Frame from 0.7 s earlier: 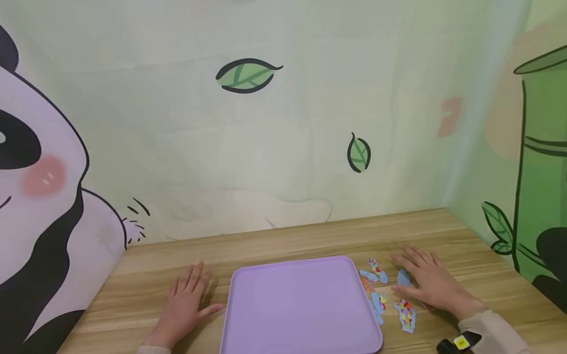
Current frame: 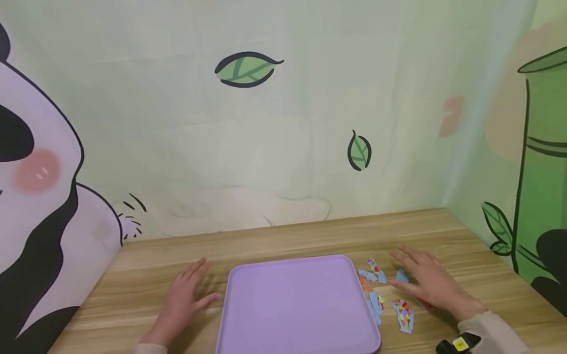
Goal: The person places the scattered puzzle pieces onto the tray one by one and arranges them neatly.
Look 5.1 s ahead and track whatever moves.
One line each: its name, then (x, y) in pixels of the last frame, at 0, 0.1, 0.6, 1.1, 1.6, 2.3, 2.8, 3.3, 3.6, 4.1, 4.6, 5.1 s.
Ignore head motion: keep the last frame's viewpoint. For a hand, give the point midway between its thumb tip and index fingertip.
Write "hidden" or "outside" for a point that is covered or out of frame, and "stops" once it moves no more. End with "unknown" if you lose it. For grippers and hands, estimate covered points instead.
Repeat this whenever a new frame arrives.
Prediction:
plain light blue puzzle piece: (401, 276) (401, 276) (401, 276) (401, 276) (402, 280) (402, 278) (402, 278) (402, 277) (403, 277) (403, 275) (387, 267) (369, 262)
left hand: (218, 270) (220, 270) (228, 276) (230, 279) stops
right hand: (379, 261) (379, 260) (381, 264) (383, 270) (386, 273) (385, 272) (385, 273) (384, 271) (385, 272) (385, 270) (372, 262) (355, 257)

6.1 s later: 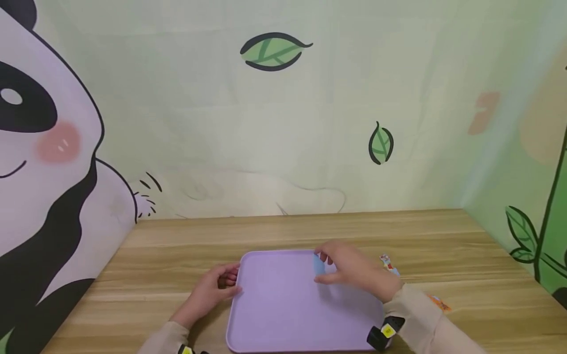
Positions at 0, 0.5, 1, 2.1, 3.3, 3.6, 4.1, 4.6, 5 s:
plain light blue puzzle piece: (320, 265) (299, 273) (282, 280) (279, 286) stops
right hand: (311, 261) (291, 267) (276, 272) (273, 280) (301, 250) (318, 246) (341, 250) (359, 259) (368, 268)

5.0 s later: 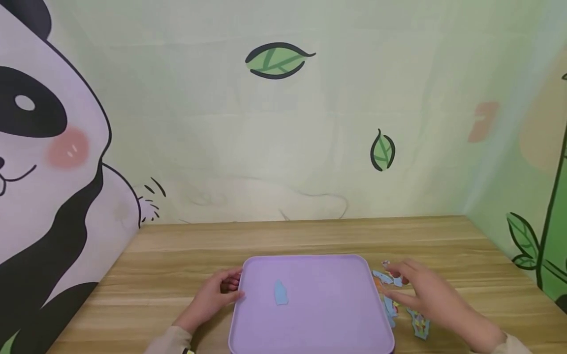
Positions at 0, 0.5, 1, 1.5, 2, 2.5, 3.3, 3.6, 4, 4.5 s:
large multicolored puzzle piece: (420, 324) (420, 324) (420, 324) (420, 324) (421, 320) (421, 320) (421, 318) (419, 313) (414, 300) (403, 284)
right hand: (372, 273) (385, 287) (395, 298) (399, 305) (400, 309) (400, 310) (400, 309) (399, 303) (396, 293) (385, 276)

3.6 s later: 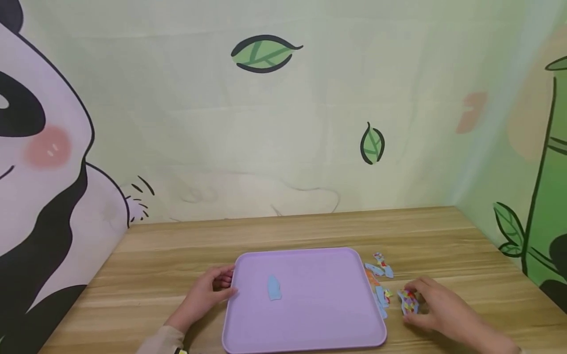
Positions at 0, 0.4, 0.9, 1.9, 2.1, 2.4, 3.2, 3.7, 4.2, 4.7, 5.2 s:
large multicolored puzzle piece: (409, 304) (405, 291) (393, 276) (344, 268) (336, 269) (322, 271) (299, 283) (293, 288) stops
right hand: (390, 295) (387, 285) (376, 269) (333, 262) (325, 263) (313, 266) (291, 275) (286, 280) (284, 282) (284, 282) (286, 275)

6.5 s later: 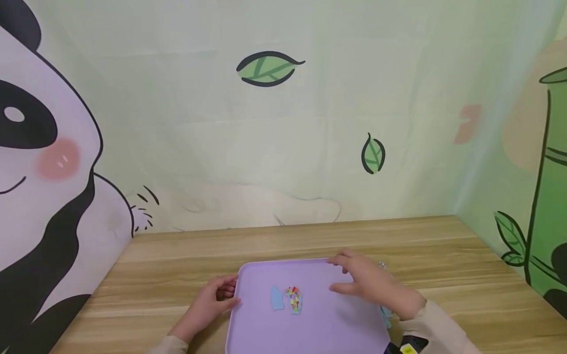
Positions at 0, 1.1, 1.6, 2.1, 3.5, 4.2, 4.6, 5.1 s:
blue puzzle piece with yellow-red patch: (387, 312) (387, 312) (387, 312) (387, 312) (386, 306) (388, 305) (392, 304) (390, 297)
right hand: (323, 267) (354, 273) (365, 280) (370, 289) (373, 299) (374, 299) (377, 297) (375, 292)

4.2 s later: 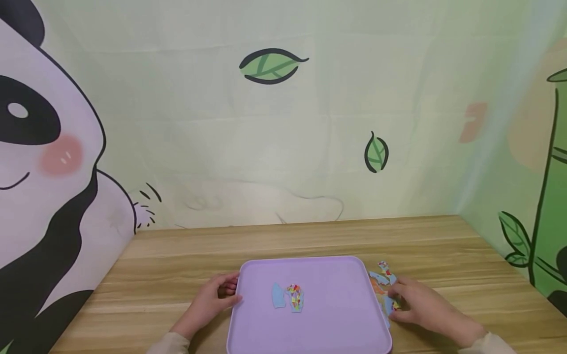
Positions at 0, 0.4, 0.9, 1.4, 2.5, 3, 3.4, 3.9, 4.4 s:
blue puzzle piece with yellow-red patch: (390, 305) (394, 304) (392, 296) (385, 290) (351, 281) (334, 284) (323, 287) (316, 292) (313, 294)
right hand: (376, 298) (378, 297) (377, 291) (371, 284) (340, 275) (323, 277) (314, 280) (308, 286) (306, 288)

